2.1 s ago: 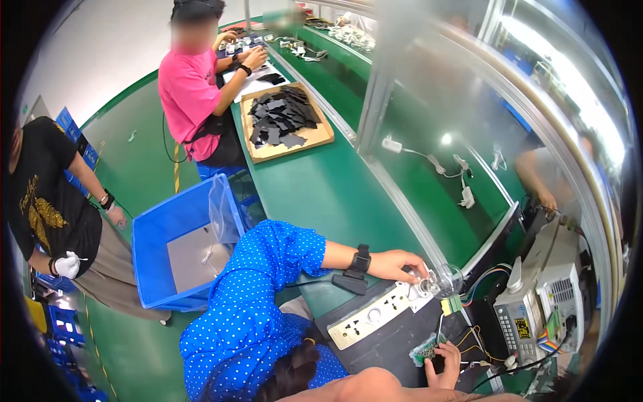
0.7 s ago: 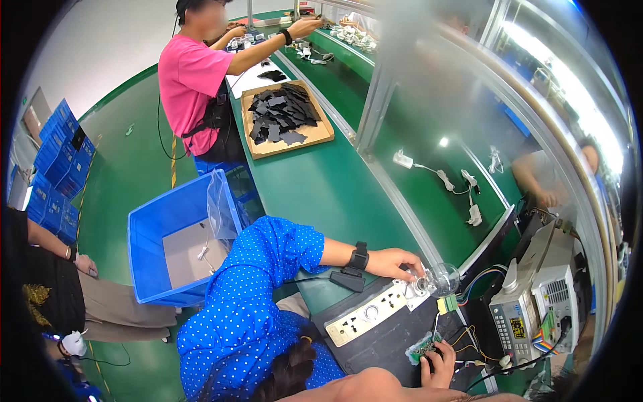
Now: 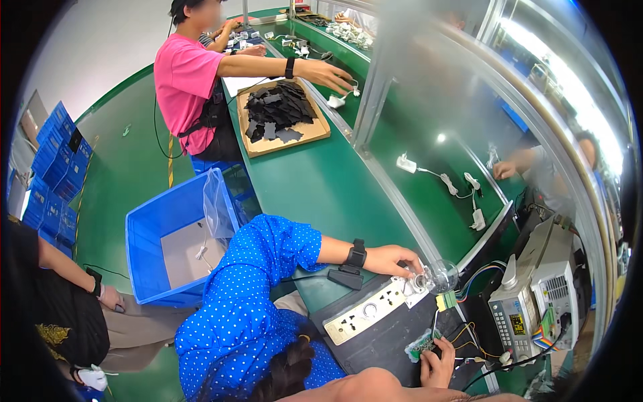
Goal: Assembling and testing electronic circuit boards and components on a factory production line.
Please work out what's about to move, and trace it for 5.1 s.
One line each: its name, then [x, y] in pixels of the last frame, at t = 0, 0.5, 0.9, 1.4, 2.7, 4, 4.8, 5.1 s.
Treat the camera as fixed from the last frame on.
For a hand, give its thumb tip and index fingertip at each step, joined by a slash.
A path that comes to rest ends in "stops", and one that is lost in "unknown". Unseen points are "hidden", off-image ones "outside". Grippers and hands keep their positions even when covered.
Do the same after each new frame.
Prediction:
white open power adapter with cable: [406, 163] [406, 163] [406, 163] [406, 163] [408, 174] [399, 288] [383, 275] [382, 283]
left hand: [411, 278]/[420, 274] [409, 278]/[416, 275] [408, 277]/[415, 274] [405, 275]/[411, 272] [403, 183]/[412, 177] [384, 276]/[398, 267] [378, 278]/[394, 265] [375, 290]/[394, 278]
right hand: [423, 360]/[424, 356] [423, 360]/[425, 355] [419, 361]/[425, 355] [419, 358]/[436, 344] [403, 376]/[408, 371] [470, 396]/[456, 388] [424, 345]/[430, 336] [421, 351]/[425, 342]

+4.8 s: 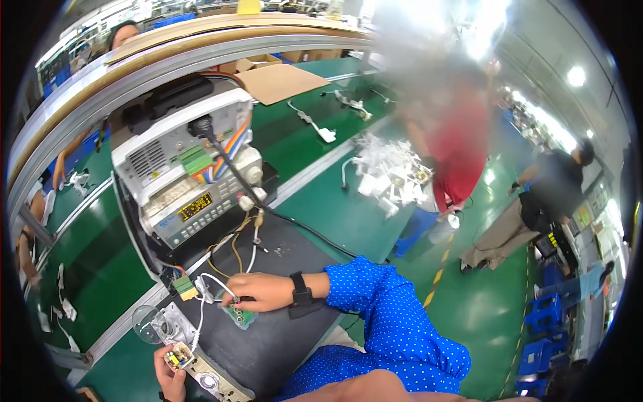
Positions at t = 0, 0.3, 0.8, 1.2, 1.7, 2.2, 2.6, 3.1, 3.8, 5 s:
white open power adapter with cable: [180, 356] [181, 356] [189, 362] [186, 360] [189, 359] [189, 364] [191, 364] [194, 357] stops
left hand: [180, 368]/[168, 344] [193, 371]/[179, 346] [205, 373]/[187, 350] [204, 373]/[188, 349] [193, 367]/[180, 348] [201, 373]/[184, 351] [207, 374]/[190, 350] [211, 371]/[193, 345] stops
right hand: [240, 309]/[228, 304] [249, 308]/[237, 306] [250, 304]/[238, 303] [251, 303]/[239, 302] [243, 307]/[232, 304] [242, 309]/[231, 306] [250, 304]/[238, 304] [250, 297]/[232, 293] stops

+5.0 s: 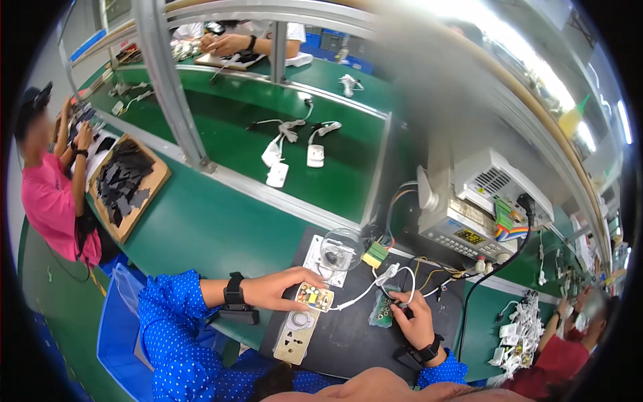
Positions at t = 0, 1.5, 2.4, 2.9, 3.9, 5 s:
white open power adapter with cable: [314, 296] [298, 293] [298, 294] [298, 300] [296, 308] [294, 306]
left hand: [304, 310]/[322, 288] [287, 308]/[305, 285] [286, 309]/[303, 284] [288, 314]/[309, 290] [282, 324]/[305, 298] [277, 323]/[297, 299]
right hand: [394, 307]/[393, 295] [387, 311]/[384, 302] [385, 317]/[379, 308] [385, 316]/[381, 307] [385, 325]/[381, 316] [383, 325]/[378, 314]

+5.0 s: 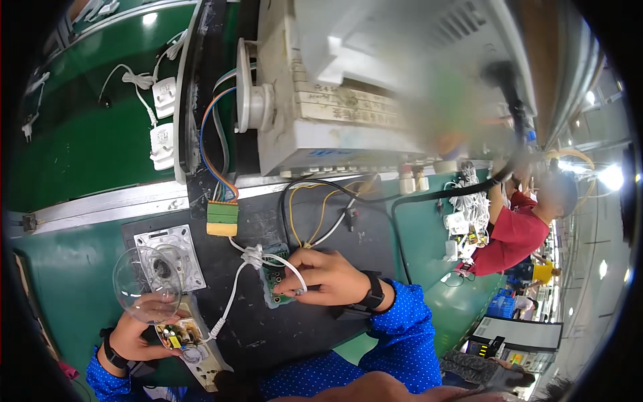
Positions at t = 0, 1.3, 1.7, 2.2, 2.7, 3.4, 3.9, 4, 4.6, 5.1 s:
white open power adapter with cable: [179, 335] [231, 307] [383, 304] [445, 308] [536, 177] [466, 176] stops
left hand: [183, 357]/[176, 321] [254, 353]/[269, 354] [187, 345]/[181, 341] [102, 239]/[87, 209] [123, 254]/[118, 231] [98, 215]/[96, 193] [138, 128]/[145, 95] [134, 141]/[142, 109] [167, 146]/[159, 132] unknown
right hand: [294, 295]/[279, 290] [268, 393]/[252, 345] [423, 325]/[410, 311] [468, 321]/[473, 303] [527, 168]/[533, 166] [414, 144]/[414, 141] [423, 147]/[422, 142] [412, 139]/[411, 135] [425, 144]/[422, 140] [441, 142]/[438, 135]

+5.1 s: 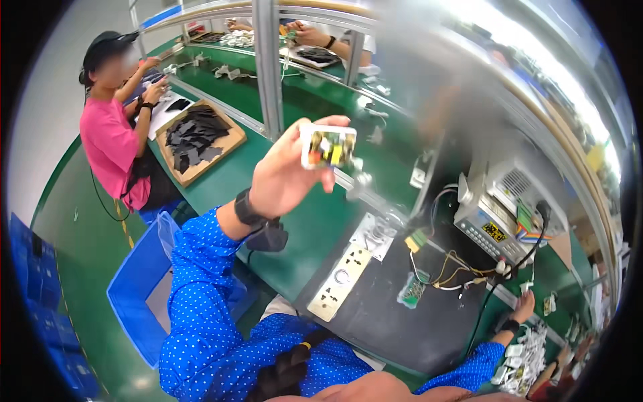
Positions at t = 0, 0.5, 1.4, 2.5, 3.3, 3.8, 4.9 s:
white open power adapter with cable: [329, 147] [408, 299] [352, 239] [369, 234] [374, 241] [374, 239] [353, 256]
left hand: [299, 136]/[315, 128] [388, 298]/[398, 291] [352, 247]/[362, 230] [345, 257]/[361, 237] [341, 268]/[359, 248] [342, 262]/[359, 244] [339, 270]/[363, 252]
right hand: [530, 294]/[530, 289] [449, 277]/[442, 267] [476, 335]/[457, 349] [435, 339]/[426, 333] [451, 308]/[435, 308] [448, 323]/[439, 320] [412, 297]/[413, 284]

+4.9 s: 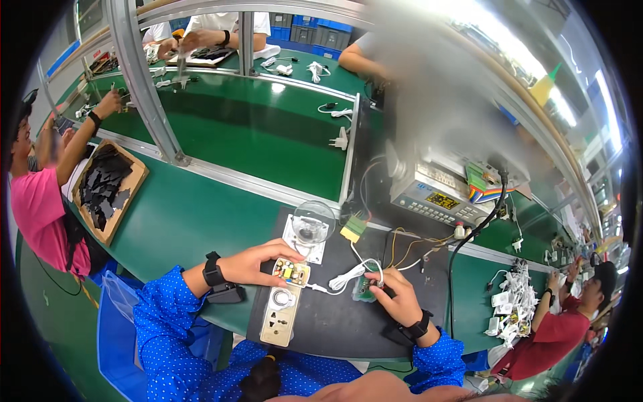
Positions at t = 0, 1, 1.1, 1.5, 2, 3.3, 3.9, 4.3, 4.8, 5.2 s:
right hand: [373, 290]/[369, 277] [375, 296]/[373, 284] [375, 296]/[373, 283] [379, 300]/[378, 274] [378, 297]/[374, 285] [374, 294]/[371, 278] [383, 289]/[383, 271] [378, 291]/[375, 274] stops

